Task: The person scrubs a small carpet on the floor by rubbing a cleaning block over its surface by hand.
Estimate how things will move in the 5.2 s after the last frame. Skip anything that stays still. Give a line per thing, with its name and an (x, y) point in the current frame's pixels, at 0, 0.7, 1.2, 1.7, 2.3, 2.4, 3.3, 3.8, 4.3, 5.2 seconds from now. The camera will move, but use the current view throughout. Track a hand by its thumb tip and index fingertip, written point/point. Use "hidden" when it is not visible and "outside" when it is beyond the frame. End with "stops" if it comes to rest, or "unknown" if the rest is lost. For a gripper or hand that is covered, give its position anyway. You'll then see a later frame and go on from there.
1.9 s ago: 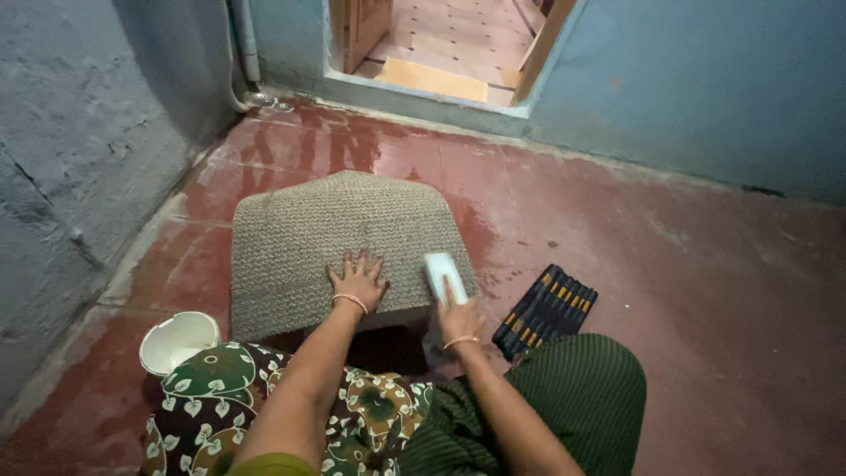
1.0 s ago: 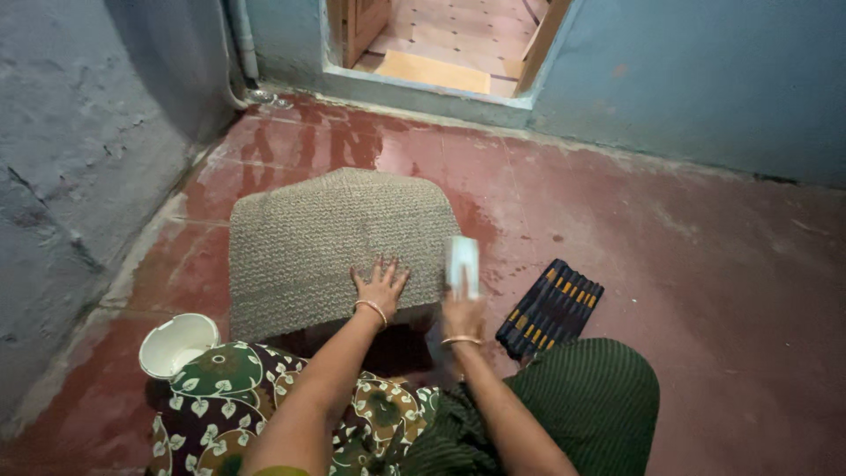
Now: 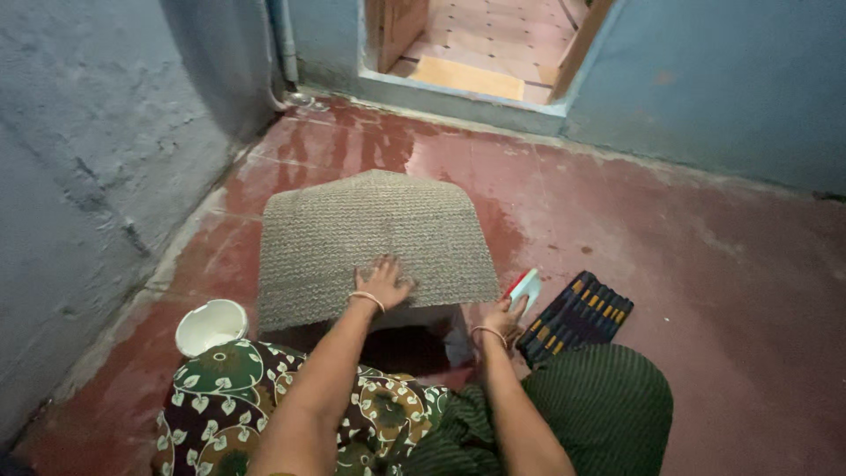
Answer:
pale blue scrub brush: (524, 291) (433, 259) (357, 301) (364, 297) (368, 288) (339, 312) (502, 233) (464, 209) (375, 213) (445, 189)
left hand: (416, 287)/(395, 255) (330, 234)/(323, 232) (323, 239)/(310, 247) (321, 234)/(308, 244) (337, 228)/(319, 235) (332, 227)/(320, 234) (383, 250)/(367, 232) (385, 249)/(364, 227) (378, 252)/(361, 230) (387, 249)/(364, 228)
right hand: (496, 290)/(516, 283) (419, 280)/(436, 259) (358, 330)/(356, 301) (360, 329)/(368, 298) (362, 322)/(369, 291) (351, 342)/(349, 310) (486, 248)/(503, 233) (458, 225)/(468, 209) (377, 238)/(373, 216) (439, 201)/(449, 190)

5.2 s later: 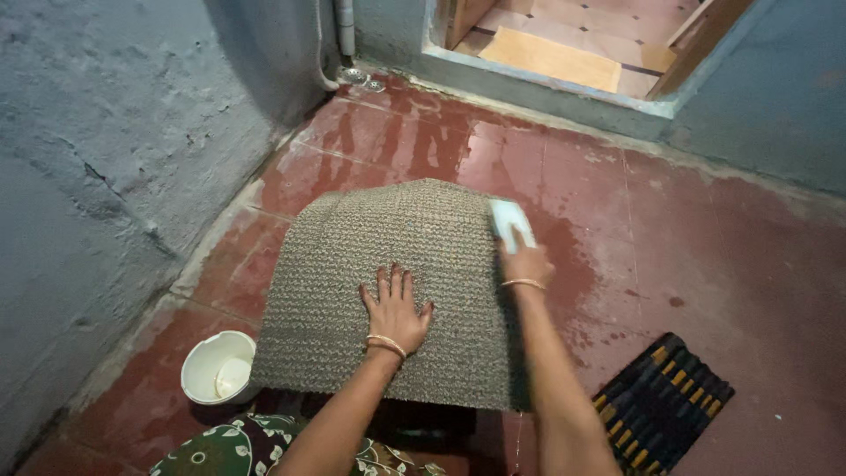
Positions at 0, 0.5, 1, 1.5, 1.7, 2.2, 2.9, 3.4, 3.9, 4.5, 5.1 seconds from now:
pale blue scrub brush: (512, 226) (423, 242) (473, 242) (452, 262) (454, 265) (450, 267) (433, 267) (433, 267) (437, 267) (419, 260) (476, 253)
white plastic mug: (221, 369) (221, 369) (221, 369) (221, 369) (226, 369) (226, 365) (278, 217) (382, 204) (185, 346) (201, 401) (201, 401)
left hand: (428, 304)/(404, 271) (427, 307)/(402, 272) (431, 310)/(406, 275) (220, 361)/(205, 364) (222, 386)/(210, 398) (216, 378)/(212, 397) (299, 222)/(266, 215) (396, 245)/(390, 231) (188, 351)/(161, 357) (324, 268)/(328, 249) (419, 295)/(398, 260)
right hand: (502, 242)/(516, 226) (420, 265)/(426, 242) (467, 265)/(479, 244) (438, 291)/(455, 262) (441, 297)/(458, 263) (437, 300)/(455, 265) (423, 296)/(435, 268) (419, 299)/(430, 269) (423, 298)/(437, 270) (410, 287)/(422, 261) (459, 283)/(478, 256)

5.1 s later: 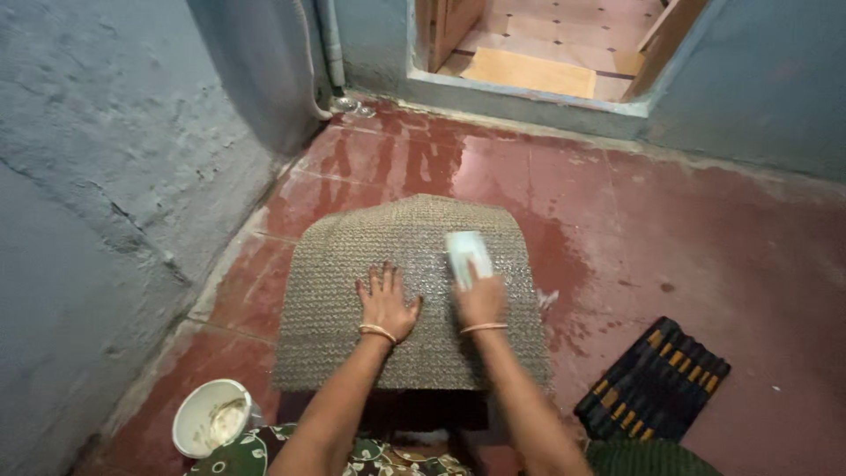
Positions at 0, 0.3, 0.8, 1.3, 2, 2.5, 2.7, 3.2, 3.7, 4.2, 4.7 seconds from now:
pale blue scrub brush: (469, 258) (478, 257) (417, 264) (465, 229) (429, 277) (499, 242) (449, 289) (437, 263) (509, 209) (502, 211) (411, 242)
left hand: (418, 301)/(397, 270) (409, 297)/(386, 270) (411, 300)/(385, 270) (416, 298)/(397, 267) (404, 296)/(385, 266) (408, 296)/(383, 268) (404, 297)/(382, 267) (412, 291)/(386, 263) (424, 299)/(390, 269) (425, 301)/(385, 271) (422, 304)/(372, 276)
right hand: (455, 286)/(471, 260) (470, 280)/(479, 257) (419, 291)/(416, 266) (466, 251)/(468, 232) (440, 306)/(431, 280) (498, 272)/(503, 250) (461, 321)/(449, 293) (447, 290)/(438, 265) (503, 224)/(514, 208) (488, 225)/(496, 211) (419, 266)/(412, 243)

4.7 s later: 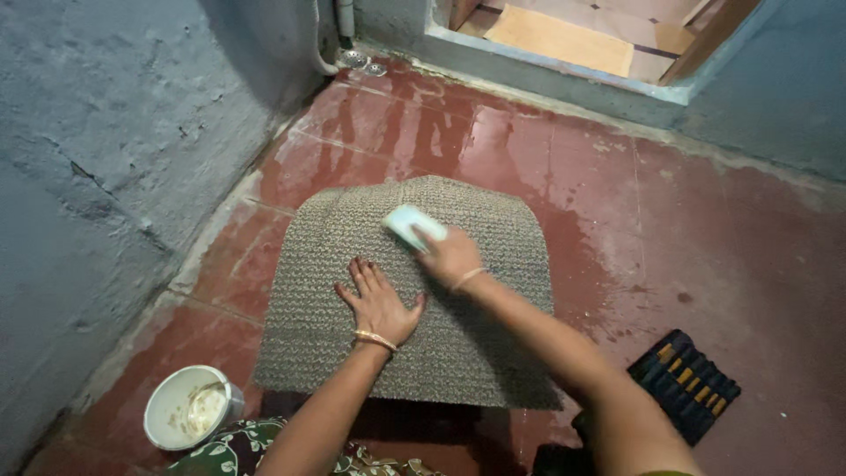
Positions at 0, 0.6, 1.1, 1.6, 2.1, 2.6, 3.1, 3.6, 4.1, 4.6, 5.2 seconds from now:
pale blue scrub brush: (415, 227) (398, 255) (553, 277) (592, 297) (517, 293) (441, 317) (465, 285) (562, 277) (437, 219) (374, 214) (491, 211)
left hand: (421, 301)/(368, 263) (390, 267)/(359, 246) (386, 279)/(374, 262) (390, 297)/(376, 266) (389, 295)/(374, 265) (394, 297)/(386, 266) (400, 303)/(379, 270) (382, 298)/(373, 283) (378, 295)/(357, 268) stops
right hand: (421, 255)/(415, 228) (400, 283)/(401, 256) (535, 292)/(555, 271) (568, 299)/(586, 285) (505, 312)/(518, 294) (437, 348)/(438, 320) (455, 317)/(467, 290) (533, 288)/(556, 270) (439, 247)/(445, 226) (381, 239)/(382, 217) (480, 231)/(492, 226)

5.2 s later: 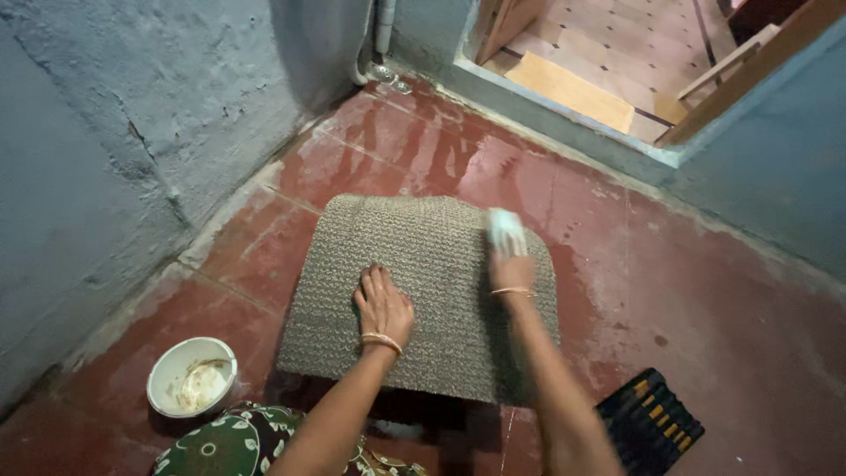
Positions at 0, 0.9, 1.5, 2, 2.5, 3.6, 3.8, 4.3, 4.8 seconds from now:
pale blue scrub brush: (506, 233) (477, 307) (459, 320) (482, 305) (440, 289) (430, 264) (384, 243) (456, 262) (395, 196)
left hand: (401, 297)/(381, 269) (401, 305)/(387, 273) (408, 311)/(393, 277) (417, 306)/(396, 284) (443, 290)/(423, 255) (426, 287)/(434, 258) (376, 261)/(386, 233) (437, 276)/(453, 251) (398, 205)/(390, 198)
right hand: (495, 249)/(505, 247) (466, 329)/(482, 310) (452, 345)/(462, 318) (468, 332)/(489, 307) (459, 317)/(465, 299) (472, 309)/(493, 292) (473, 308)/(492, 291) (461, 317)/(477, 287) (466, 316)/(482, 285)

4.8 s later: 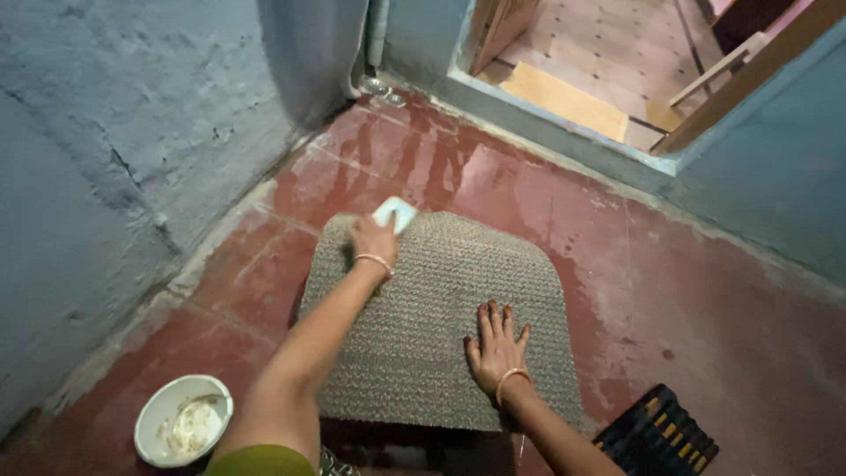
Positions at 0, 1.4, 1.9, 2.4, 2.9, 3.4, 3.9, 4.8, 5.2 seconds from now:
pale blue scrub brush: (391, 217) (375, 230) (472, 289) (364, 228) (380, 250) (458, 306) (347, 271) (424, 333) (317, 312)
left hand: (394, 226)/(386, 219) (375, 263)/(384, 234) (455, 300)/(472, 277) (370, 248)/(366, 222) (385, 274)/(386, 251) (458, 332)/(462, 305) (360, 290)/(346, 263) (431, 371)/(430, 331) (329, 331)/(310, 303)

